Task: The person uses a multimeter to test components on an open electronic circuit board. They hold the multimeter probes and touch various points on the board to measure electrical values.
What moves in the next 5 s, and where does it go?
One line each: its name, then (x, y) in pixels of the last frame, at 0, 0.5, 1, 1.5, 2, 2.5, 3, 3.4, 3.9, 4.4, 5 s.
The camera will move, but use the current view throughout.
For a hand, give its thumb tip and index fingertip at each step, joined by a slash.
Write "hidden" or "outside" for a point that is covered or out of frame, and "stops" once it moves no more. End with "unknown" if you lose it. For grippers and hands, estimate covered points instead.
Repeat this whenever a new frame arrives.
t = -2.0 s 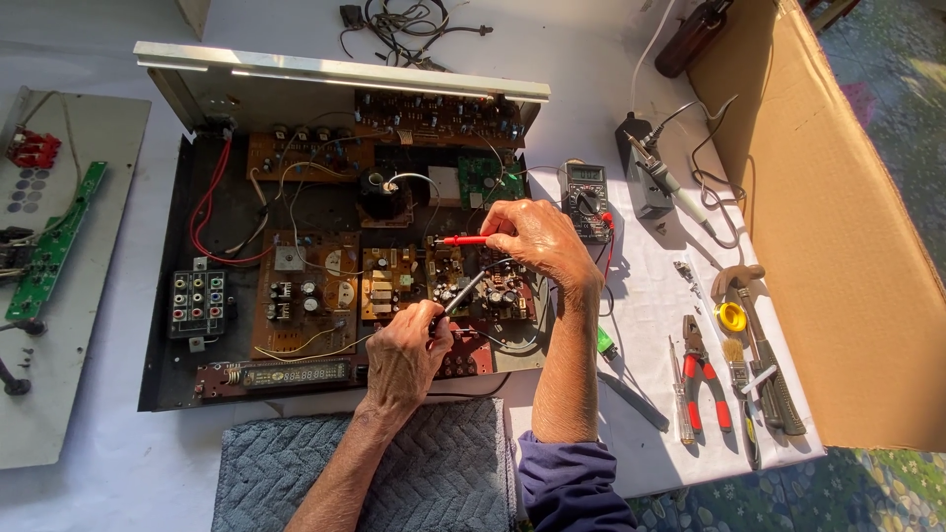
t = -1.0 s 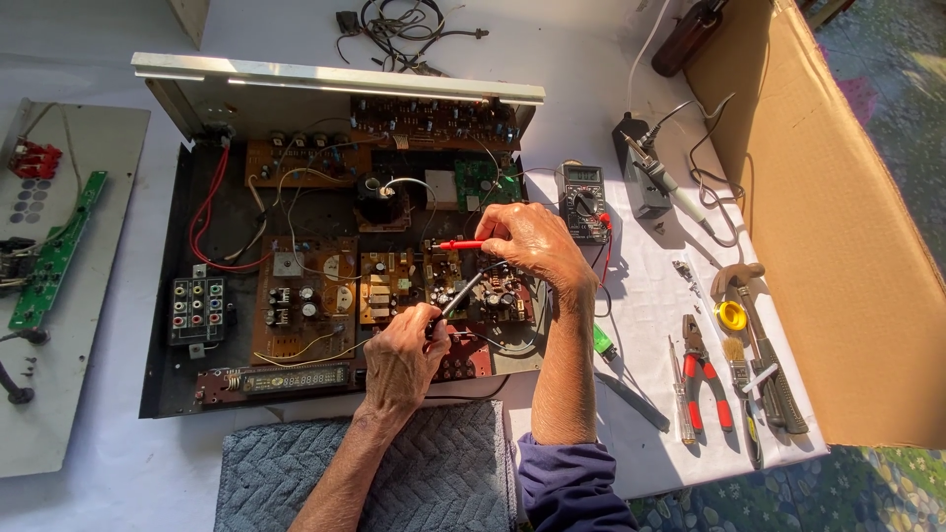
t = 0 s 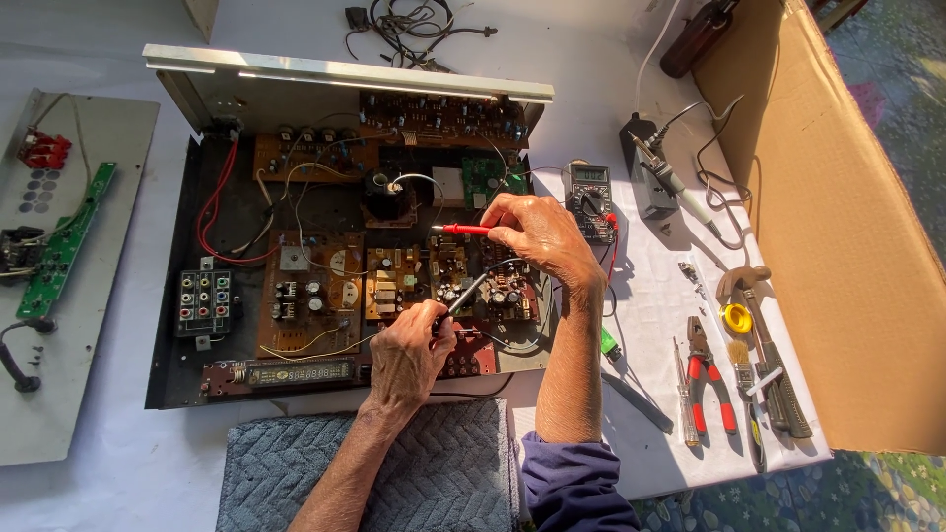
red multimeter probe: (471, 231) (462, 224) (458, 220) (459, 220) (458, 221) (458, 219) (454, 224) (449, 221) stops
right hand: (487, 234)/(484, 231) (482, 231)/(476, 226) (475, 230)/(473, 222) (477, 226)/(475, 221) (477, 228)/(475, 223) (477, 228)/(475, 222) (471, 230)/(468, 225) (469, 230)/(465, 223) (470, 228)/(467, 223) (467, 229)/(464, 224) (463, 230)/(459, 225)

